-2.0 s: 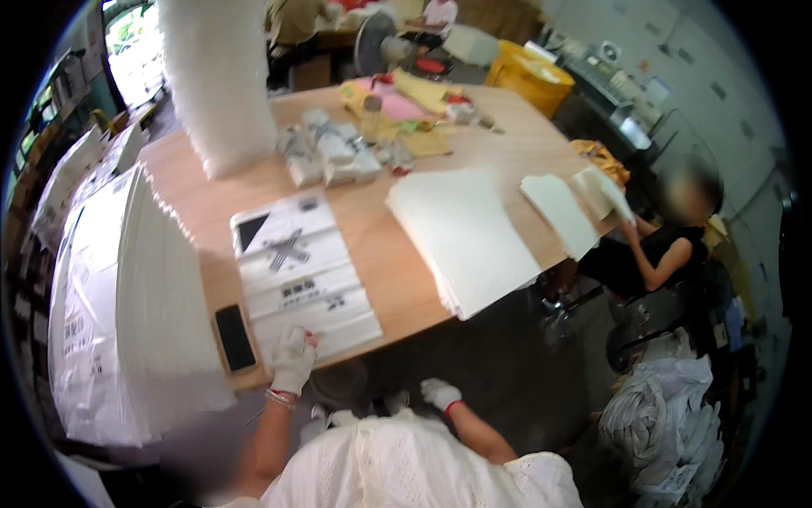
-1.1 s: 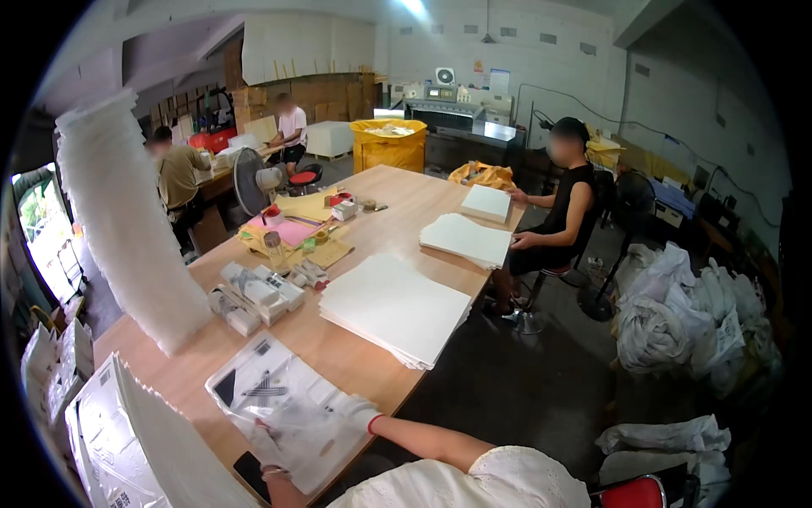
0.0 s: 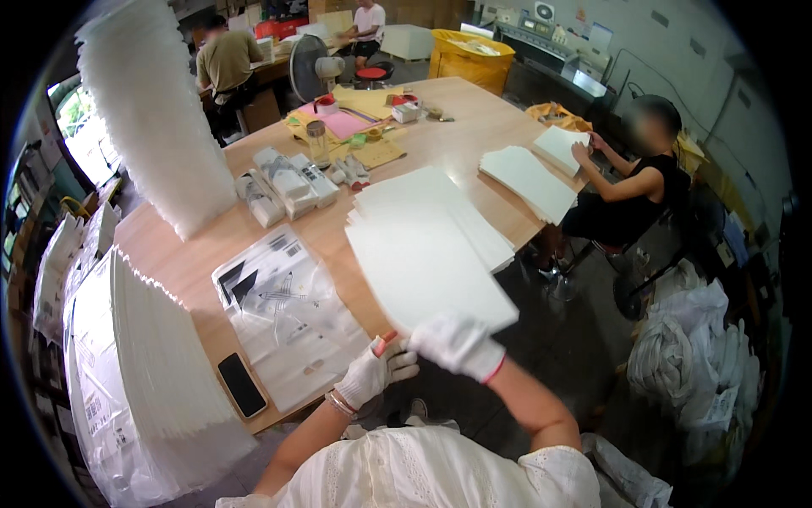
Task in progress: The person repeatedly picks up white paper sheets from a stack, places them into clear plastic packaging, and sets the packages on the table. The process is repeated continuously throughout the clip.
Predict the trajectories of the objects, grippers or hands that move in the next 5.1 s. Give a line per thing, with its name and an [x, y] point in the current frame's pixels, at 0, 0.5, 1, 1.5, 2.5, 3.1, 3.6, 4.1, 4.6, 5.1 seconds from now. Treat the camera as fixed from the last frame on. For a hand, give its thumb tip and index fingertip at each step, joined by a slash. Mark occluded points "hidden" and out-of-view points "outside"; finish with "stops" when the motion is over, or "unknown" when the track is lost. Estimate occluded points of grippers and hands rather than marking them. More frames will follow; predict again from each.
clear printed plastic bag: [299, 317] [293, 320] [305, 313] [293, 302] [332, 352] [102, 400] [96, 375] stops
bunch of white paper sheets: [425, 273] [413, 291] [380, 350] [350, 342] [329, 346] [95, 388] [97, 369] stops
clear printed plastic bag: hidden hidden [243, 295] [243, 295] [243, 295] [243, 295] [243, 295] [289, 317] [282, 309] [288, 299]
left hand: [386, 348]/[398, 338] [392, 399]/[384, 358] [370, 348]/[369, 331] [309, 348]/[301, 333] [326, 433]/[325, 428] unknown
right hand: [426, 351]/[426, 344] [400, 358]/[409, 337] [390, 364]/[389, 354] [362, 299]/[367, 287] [431, 394]/[423, 386] [179, 459]/[175, 457] [337, 380]/[330, 379] [408, 395]/[404, 393] [310, 346]/[309, 346] [302, 341]/[298, 331]

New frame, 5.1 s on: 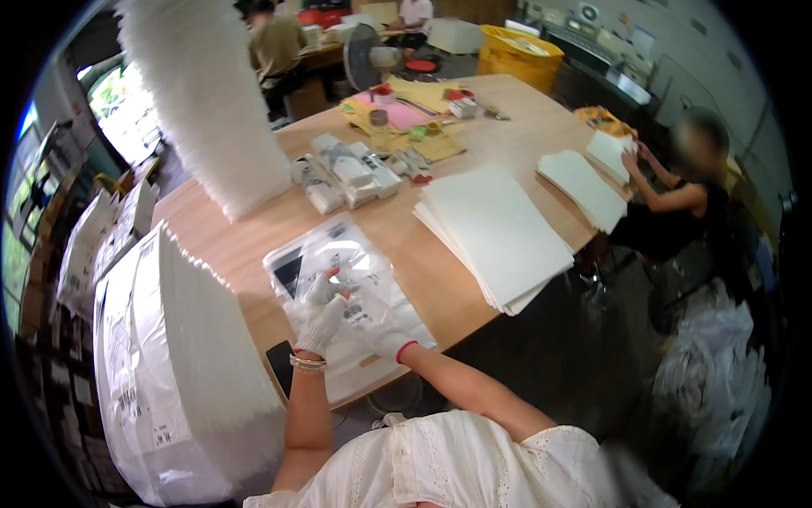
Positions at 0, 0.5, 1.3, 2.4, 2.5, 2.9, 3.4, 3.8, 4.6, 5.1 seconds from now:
clear printed plastic bag: [345, 292] [354, 296] [354, 304] [344, 303] [341, 305] [401, 350] [392, 335] [139, 361] [135, 368] [135, 368]
bunch of white paper sheets: [499, 234] [498, 232] [465, 324] [394, 346] [393, 346] [400, 347] [389, 328] [133, 348] [135, 361] [135, 361]
clear printed plastic bag: hidden hidden hidden hidden hidden [311, 300] [311, 300] [311, 300] [327, 316] [332, 316]
left hand: [346, 295]/[341, 277] [391, 352]/[390, 338] [432, 380]/[426, 353] [360, 362]/[356, 347] [347, 353]/[340, 339] [382, 427]/[383, 418] [378, 413]/[378, 410] [128, 478]/[114, 463] [375, 355]/[364, 352] [361, 347]/[361, 348]
right hand: [357, 335]/[353, 325] [492, 294]/[496, 265] [511, 334]/[497, 333] [419, 307]/[423, 305] [425, 307]/[428, 306] [473, 385]/[471, 379] [456, 360]/[446, 357] [239, 420]/[228, 420] [446, 383]/[442, 382] [387, 362]/[382, 365]

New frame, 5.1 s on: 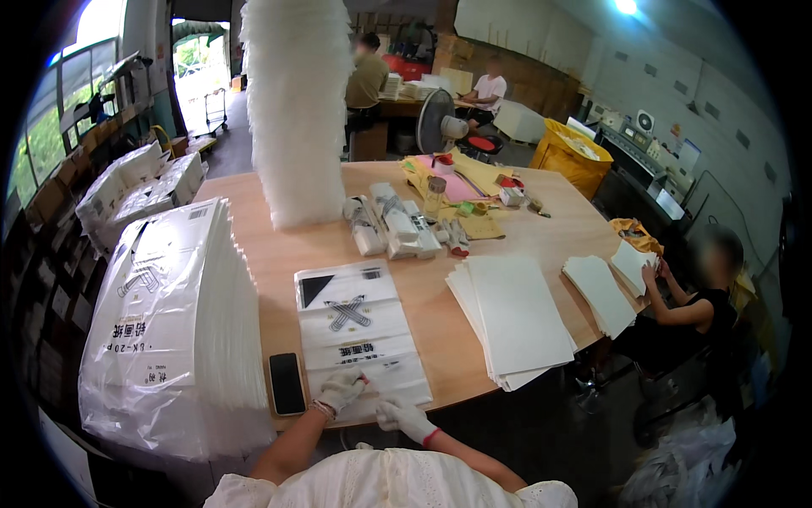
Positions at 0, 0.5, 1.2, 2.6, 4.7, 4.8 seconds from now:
clear printed plastic bag: [358, 340] [359, 334] [401, 331] [370, 349] [144, 308] [144, 308]
bunch of white paper sheets: [518, 314] [518, 314] [524, 310] [386, 390] [147, 302] [147, 302]
left hand: [363, 381]/[361, 383] [353, 329]/[355, 321] [429, 396]/[437, 384] [384, 396]/[387, 386] [289, 457]/[288, 454] [335, 437]/[336, 431]
right hand: [384, 401]/[377, 403] [366, 357]/[365, 348] [509, 356]/[516, 343] [430, 367]/[439, 359] [379, 442]/[375, 440] [423, 439]/[419, 440]

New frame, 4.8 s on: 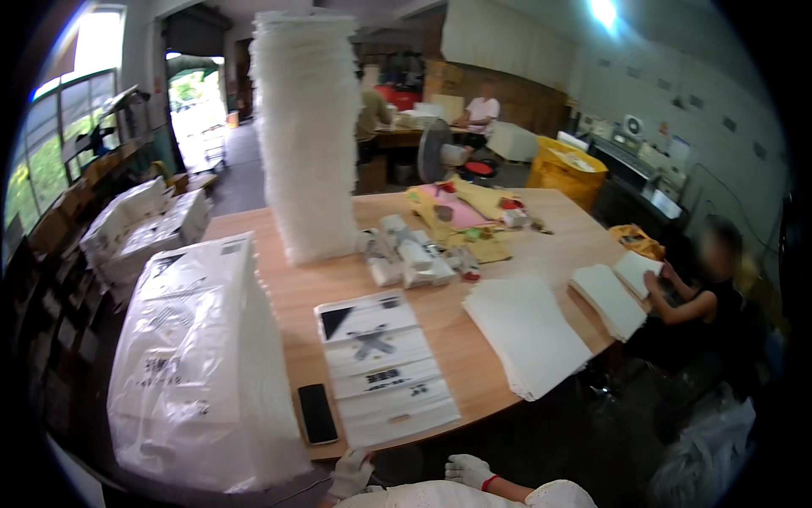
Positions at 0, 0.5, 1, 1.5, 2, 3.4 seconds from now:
clear printed plastic bag: [382, 366] [381, 363] [382, 361] [412, 364] [408, 383] [391, 359]
bunch of white paper sheets: [530, 334] [530, 334] [530, 334] [530, 330] [514, 379] [418, 415]
left hand: [365, 461]/[365, 456] [387, 409]/[385, 409] [367, 359]/[367, 354] [373, 379]/[372, 360] [477, 417]/[480, 416] [381, 403]/[384, 394]
right hand: [450, 456]/[445, 458] [424, 431]/[417, 429] [389, 387]/[385, 373] [518, 399]/[521, 376] [510, 434]/[507, 427] [453, 378]/[460, 367]

